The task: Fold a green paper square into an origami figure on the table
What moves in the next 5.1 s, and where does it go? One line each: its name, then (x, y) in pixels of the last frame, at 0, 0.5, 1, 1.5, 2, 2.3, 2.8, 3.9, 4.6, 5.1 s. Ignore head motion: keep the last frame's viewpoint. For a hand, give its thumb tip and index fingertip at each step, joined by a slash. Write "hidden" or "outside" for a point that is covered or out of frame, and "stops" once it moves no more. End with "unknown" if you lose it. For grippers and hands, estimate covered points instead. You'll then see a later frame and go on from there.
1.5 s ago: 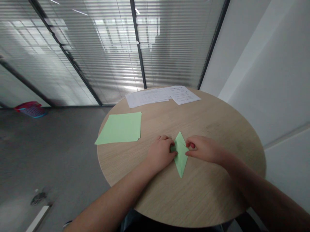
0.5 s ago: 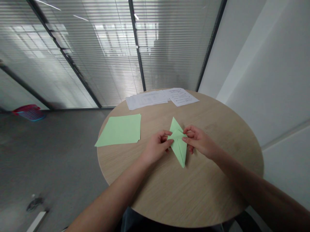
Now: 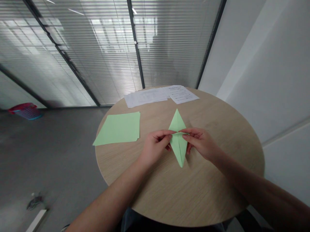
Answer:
folded green origami paper: (178, 137) (180, 135) (177, 132) (178, 132) (178, 133) (179, 134) (175, 132) (176, 130) (173, 133) (175, 133)
left hand: (173, 136)/(178, 136) (174, 137)/(176, 136) (172, 137)/(169, 133) (175, 136)/(174, 133) (177, 136)/(174, 142) (175, 134)/(176, 140) (174, 137)/(172, 142) (169, 131)/(170, 137) (175, 137)/(173, 142) (172, 132)/(168, 142)
right hand: (181, 137)/(177, 134) (184, 139)/(180, 138) (185, 132)/(183, 123) (179, 135)/(176, 139) (176, 136)/(176, 139) (178, 134)/(176, 139) (177, 135)/(176, 141) (181, 132)/(178, 138) (178, 136)/(181, 146) (179, 134)/(179, 141)

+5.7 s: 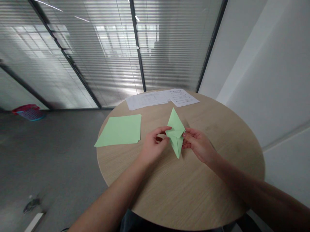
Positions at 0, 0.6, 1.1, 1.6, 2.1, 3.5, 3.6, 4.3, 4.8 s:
left hand: (169, 138)/(172, 130) (165, 132)/(162, 132) (168, 136)/(172, 135) (168, 142)/(174, 135) (167, 141)/(172, 131) (176, 143)/(176, 138) (178, 144)/(177, 141) (175, 144)/(177, 143) (174, 143)/(177, 144)
right hand: (181, 134)/(177, 133) (176, 140)/(174, 137) (181, 138)/(178, 130) (182, 138)/(177, 133) (182, 140)/(182, 133) (179, 141)/(179, 128) (179, 140)/(178, 128) (177, 143)/(178, 131) (176, 142)/(179, 132)

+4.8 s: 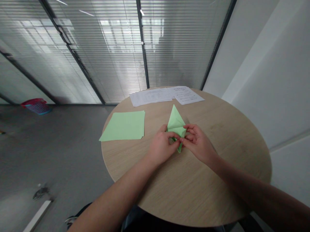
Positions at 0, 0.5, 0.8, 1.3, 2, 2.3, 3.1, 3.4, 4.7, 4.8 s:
folded green origami paper: (176, 127) (179, 129) (179, 129) (179, 129) (180, 129) (181, 130) (181, 133) (178, 134) (182, 136) (183, 137)
left hand: (178, 140)/(181, 141) (178, 141)/(182, 137) (180, 139)/(179, 128) (181, 141)/(180, 127) (173, 143)/(178, 124) (173, 136)/(178, 127) (171, 136)/(175, 131) (173, 136)/(176, 129) (171, 127)/(179, 126) (176, 128)/(180, 128)
right hand: (180, 139)/(184, 129) (188, 138)/(182, 129) (188, 138)/(185, 136) (190, 141)/(186, 141) (189, 137)/(187, 130) (189, 137)/(185, 129) (184, 134)/(197, 115) (180, 139)/(181, 121) unknown

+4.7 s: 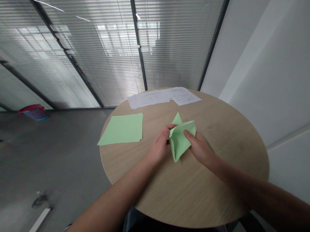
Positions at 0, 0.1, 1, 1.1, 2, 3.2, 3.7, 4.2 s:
folded green origami paper: (180, 137) (181, 138) (180, 134) (180, 134) (175, 142) (176, 138) (180, 138) (180, 140)
left hand: (169, 129)/(177, 128) (174, 130)/(178, 129) (172, 132)/(175, 121) (173, 133)/(175, 121) (172, 131)/(171, 126) (156, 124)/(168, 117) (170, 128)/(177, 127) (173, 130)/(177, 129)

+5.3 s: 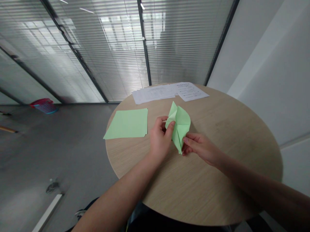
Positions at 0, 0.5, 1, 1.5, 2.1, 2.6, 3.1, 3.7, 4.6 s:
folded green origami paper: (178, 127) (177, 126) (185, 144) (180, 140) (181, 141) (182, 140) (182, 140) (183, 143) (187, 142)
left hand: (174, 123)/(170, 121) (173, 123)/(166, 124) (179, 142)/(179, 129) (176, 141)/(175, 141) (177, 147)/(180, 147) (181, 153)/(178, 155) (181, 156)/(179, 156) (181, 156)/(178, 158) (193, 163)/(188, 156)
right hand: (181, 139)/(180, 146) (180, 139)/(184, 146) (190, 155)/(202, 159) (186, 146)/(183, 142) (192, 142)/(187, 146) (186, 140)/(187, 142) (195, 138)/(188, 145) (190, 141)/(186, 140) (201, 139)/(196, 146)

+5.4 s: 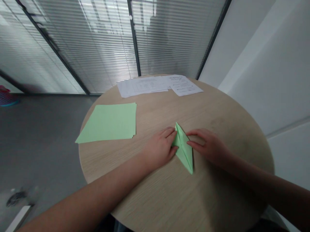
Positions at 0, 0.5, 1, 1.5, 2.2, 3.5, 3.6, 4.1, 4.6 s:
folded green origami paper: (183, 147) (183, 150) (183, 149) (183, 150) (184, 148) (185, 149) (184, 150) (184, 153) (182, 154)
left hand: (177, 147)/(178, 133) (178, 152)/(178, 136) (180, 154)/(179, 146) (181, 155)/(182, 148) (180, 154)/(182, 149) (189, 167)/(186, 163) (193, 176)/(194, 169) (173, 149)/(176, 141) (168, 152)/(174, 145)
right hand: (189, 141)/(187, 136) (188, 153)/(180, 140) (191, 148)/(180, 138) (186, 149)/(177, 137) (192, 145)/(188, 146) (191, 151)/(188, 151) (191, 157)/(187, 153) (192, 159)/(189, 163) (192, 159)/(188, 161)

